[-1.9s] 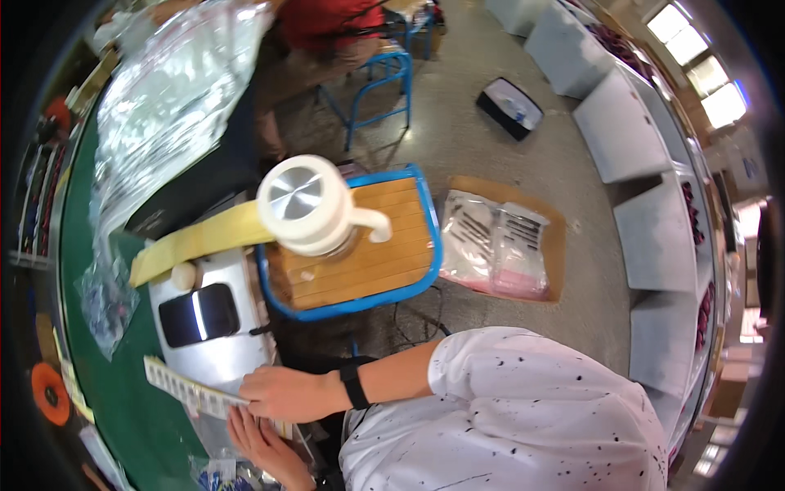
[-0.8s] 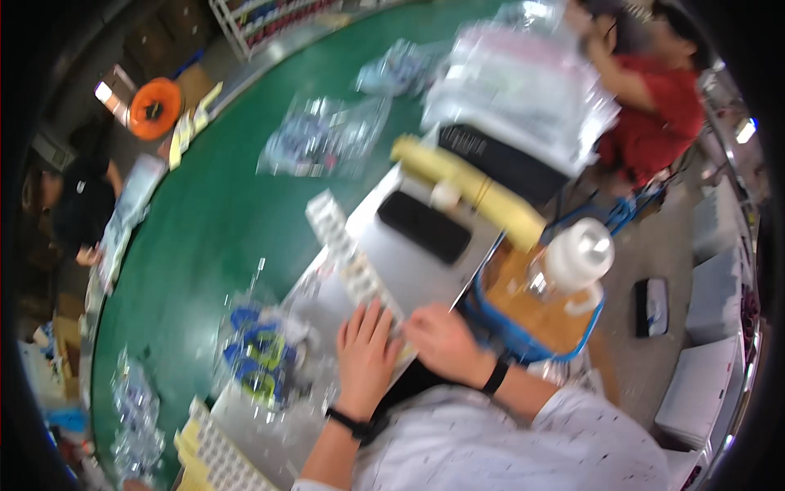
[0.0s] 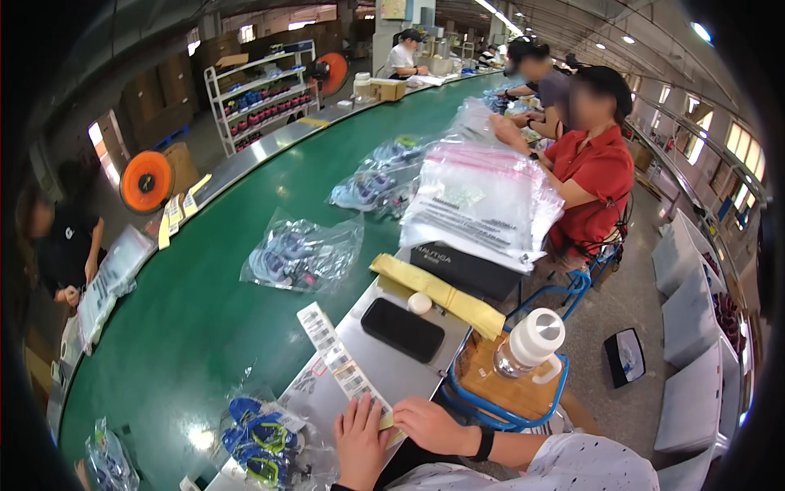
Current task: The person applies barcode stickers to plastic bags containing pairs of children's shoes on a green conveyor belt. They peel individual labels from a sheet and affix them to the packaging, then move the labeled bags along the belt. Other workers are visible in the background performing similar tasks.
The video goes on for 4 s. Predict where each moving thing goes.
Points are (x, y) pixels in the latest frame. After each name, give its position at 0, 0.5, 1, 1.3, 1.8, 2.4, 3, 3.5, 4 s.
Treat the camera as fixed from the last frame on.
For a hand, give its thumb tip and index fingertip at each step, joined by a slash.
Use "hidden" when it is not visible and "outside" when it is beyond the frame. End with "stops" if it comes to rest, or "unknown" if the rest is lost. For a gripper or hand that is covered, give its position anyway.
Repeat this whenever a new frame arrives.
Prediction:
banded bundle of barcode label strips: (343, 366) (353, 365) (338, 388) (338, 388) (338, 388) (338, 388) (344, 367) (348, 374) (439, 422)
bag of royal blue and lime shoes: (264, 444) (264, 444) (264, 444) (264, 449) (272, 456) (279, 454) (200, 388) (141, 384) (141, 384)
small barcode sticker: hidden hidden (324, 384) (245, 360) (251, 393) (260, 399) hidden hidden hidden
left hand: (390, 432)/(380, 405) (396, 430)/(381, 404) (353, 470)/(330, 441) (284, 461)/(258, 431) (296, 475)/(269, 444) (298, 476)/(269, 445) (209, 426)/(204, 404) (299, 458)/(296, 441) (344, 459)/(345, 448)
right hand: (399, 428)/(400, 423) (408, 402)/(410, 400) (325, 374)/(319, 375) (252, 350)/(251, 357) (251, 383)/(256, 385) (259, 389)/(256, 385) (386, 424)/(374, 397) (393, 416)/(387, 396) (485, 447)/(476, 437)

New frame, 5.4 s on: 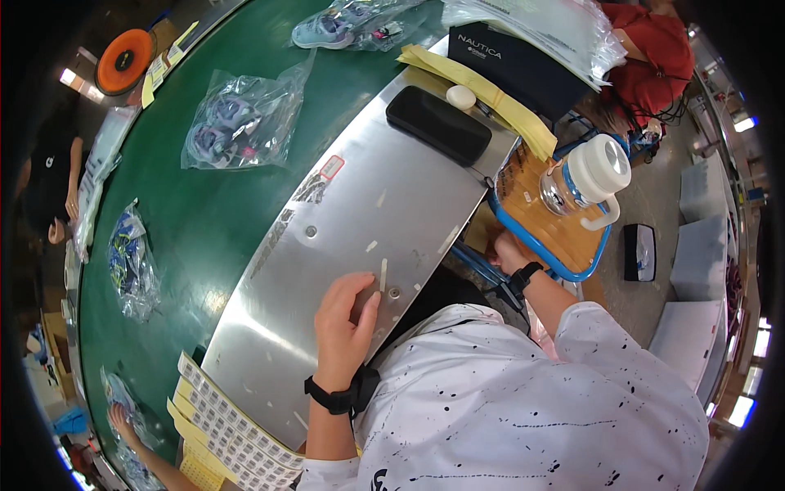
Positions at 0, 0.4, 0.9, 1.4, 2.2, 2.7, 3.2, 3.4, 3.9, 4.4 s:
left hand: (373, 296)/(371, 282) (366, 298)/(363, 283) (271, 451)/(255, 446) (271, 455)/(243, 454) (320, 467)/(315, 453) (317, 475)/(315, 456) (310, 478)/(310, 452) stops
right hand: (491, 231)/(489, 231) (450, 279)/(452, 287) (280, 404)/(282, 395) (198, 366)/(185, 357) (193, 364)/(187, 356) (187, 367)/(177, 363) (192, 365)/(183, 362) (193, 365)/(185, 361) (201, 357)/(197, 349) (197, 373)/(188, 365)

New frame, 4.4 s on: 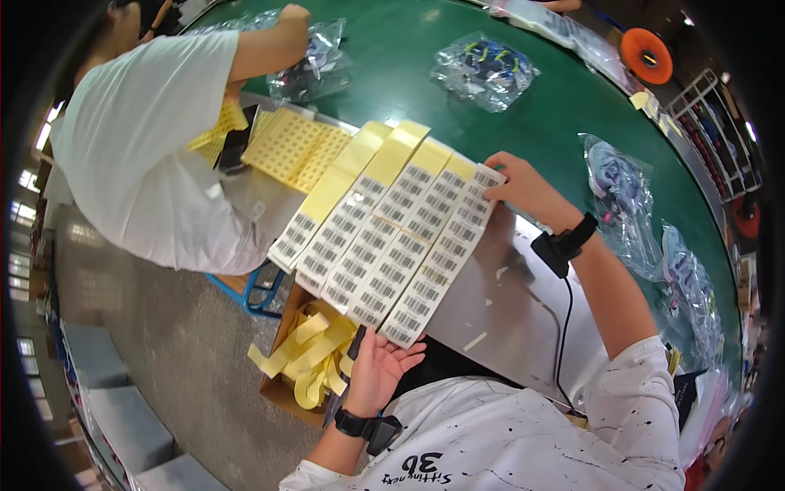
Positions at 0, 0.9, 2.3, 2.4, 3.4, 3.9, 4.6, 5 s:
long strip of barcode labels: (448, 255) (452, 255) (494, 260) (468, 263) (627, 272) (624, 266) (631, 274) (630, 311)
left hand: (367, 327)/(405, 323) (381, 332)/(409, 323) (469, 280)/(465, 270) (462, 275)/(460, 263) (633, 272)/(625, 275) (636, 214)/(639, 202) (650, 229)/(654, 221) (645, 263)/(645, 243)
right hand: (487, 192)/(486, 177) (500, 172)/(501, 171) (529, 215)/(526, 210) (503, 207)/(502, 204) (665, 223)/(652, 210) (646, 223)/(644, 216) (664, 240)/(671, 236) (676, 270)/(683, 268)

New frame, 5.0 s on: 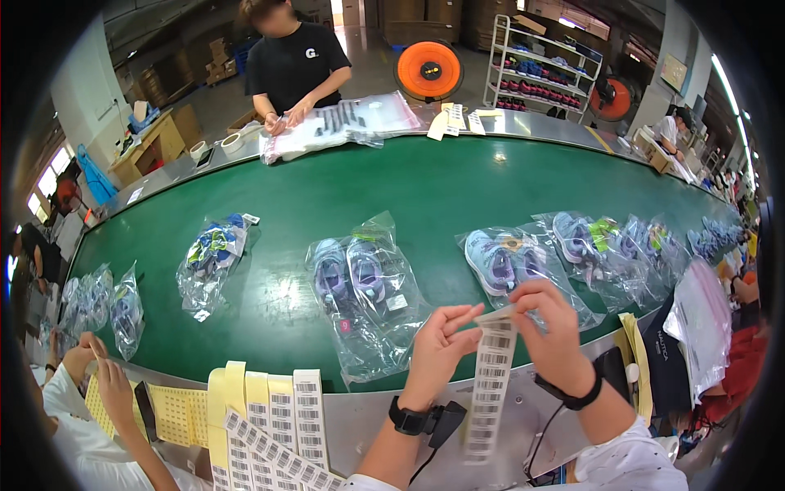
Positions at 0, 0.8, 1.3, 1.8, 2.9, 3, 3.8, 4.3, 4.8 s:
long strip of barcode labels: (491, 387) (500, 360) (478, 371) (481, 369) (481, 375) (487, 382) (483, 395) (491, 386) (507, 377)
bag of light blue shoes: (362, 295) (362, 295) (362, 295) (341, 289) (332, 285) stops
bag of light blue shoes: (518, 270) (518, 270) (518, 270) (518, 270) (518, 270) (478, 279) (393, 279) stops
small barcode sticker: (493, 318) (473, 318) (376, 189) (375, 212) (358, 216) stops
small barcode sticker: hidden hidden hidden hidden hidden hidden hidden (484, 263) (464, 202)
left hand: (477, 330)/(469, 305) (464, 327)/(456, 302) (431, 323)/(433, 314) (437, 327)/(440, 319) (453, 333)/(438, 311) (458, 343)/(443, 315) (456, 346)/(455, 335) (468, 350)/(457, 329) (469, 342)/(466, 328)
right hand: (514, 311)/(519, 305) (505, 298)/(507, 293) (374, 226)/(384, 195) (386, 208)/(388, 208) (521, 276)/(515, 248) (484, 289)/(481, 251) (479, 337)/(478, 334) (492, 266)/(494, 257) (451, 230)/(460, 210)

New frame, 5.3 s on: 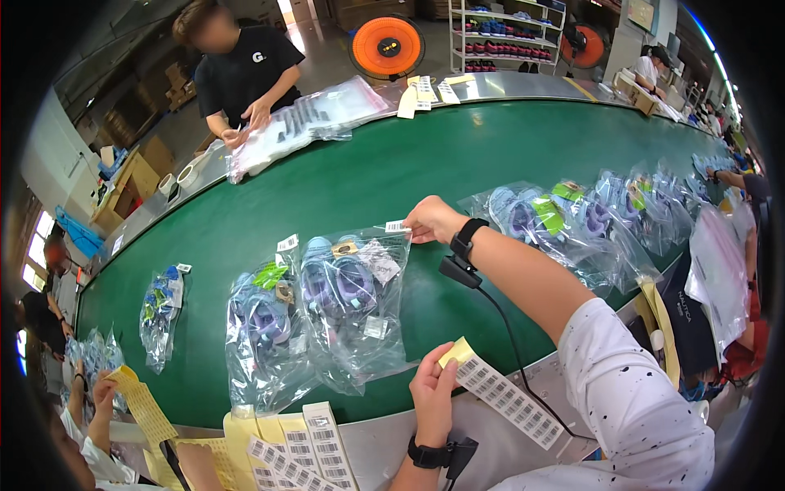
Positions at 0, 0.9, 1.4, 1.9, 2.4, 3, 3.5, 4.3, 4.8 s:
long strip of barcode labels: (503, 395) (507, 391) (510, 402) (536, 384) (539, 409) (543, 405) (549, 401) (535, 392) (573, 382)
bag of light blue shoes: (351, 303) (380, 298) stops
bag of light blue shoes: (540, 230) (504, 257) (485, 263) (485, 263) (485, 263) (485, 263) (486, 265) (602, 232) (602, 232)
bag of light blue shoes: (595, 225) (595, 225) (595, 225) (595, 225) (595, 225) (595, 225) (595, 225) (521, 265) (504, 273)
small barcode sticker: hidden hidden hidden (669, 319) (520, 174) (507, 177) (499, 202) (611, 180) (611, 180)
left hand: (452, 362)/(449, 344) (466, 358)/(449, 339) (458, 374)/(449, 359) (500, 362)/(481, 339) (506, 386)/(492, 365) (513, 392)/(506, 370) (519, 389)/(511, 368) (499, 385)/(485, 367) (544, 370)/(528, 350)
right hand: (402, 222)/(405, 221) (479, 253)/(488, 210) (512, 210)/(515, 198) (523, 348)/(521, 342) (495, 199)/(496, 183) (494, 184)/(493, 180) (482, 201)/(481, 179) (519, 286)/(516, 257) (565, 348)/(562, 339)

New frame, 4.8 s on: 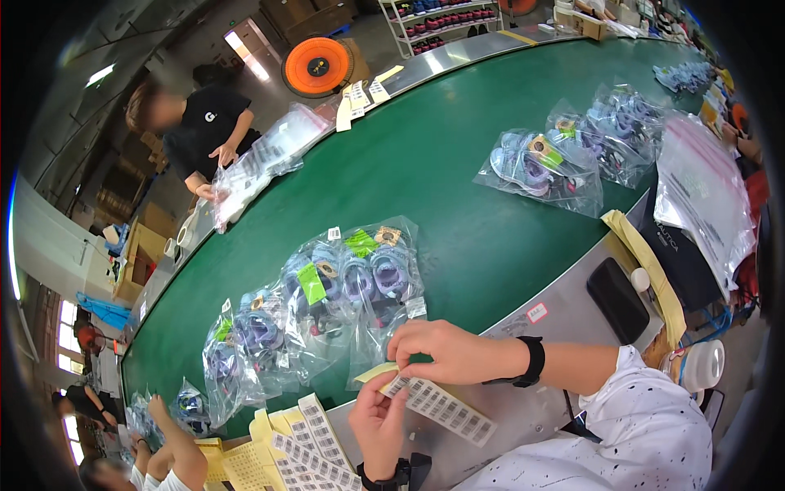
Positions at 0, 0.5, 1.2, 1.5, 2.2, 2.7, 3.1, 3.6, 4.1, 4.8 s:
long strip of barcode labels: (435, 405) (467, 406) (477, 406) (477, 405) (485, 401) (483, 401) (486, 390) (481, 391) (451, 384) (475, 384)
bag of light blue shoes: (383, 292) (383, 292) (383, 292) (373, 291) (370, 293) (358, 285) stops
bag of light blue shoes: (540, 171) (540, 171) (540, 171) (540, 171) (540, 171) (540, 171) (502, 201) (396, 265) (391, 279) (391, 279)
small barcode sticker: (395, 384) (432, 206) (394, 184) (413, 173) (413, 221) (407, 228) (407, 228) hidden hidden hidden
small barcode sticker: hidden hidden hidden hidden hidden hidden hidden hidden (424, 362) (403, 189)
left hand: (404, 391)/(389, 371) (413, 400)/(401, 383) (433, 397)/(420, 380) (438, 396)/(422, 378) (441, 392)/(427, 375) (441, 391)/(426, 374) (451, 381)/(426, 363) (443, 381)/(418, 363) (417, 369)/(407, 356) (460, 380)/(440, 363)
right hand: (406, 376)/(408, 365) (424, 252)/(432, 222) (409, 235)/(400, 194) (419, 220)/(420, 184) (417, 216)/(420, 218) (444, 177)/(446, 157) (507, 192)/(499, 168) (405, 271)/(392, 239) (432, 354)/(428, 346) (407, 186)/(410, 187)

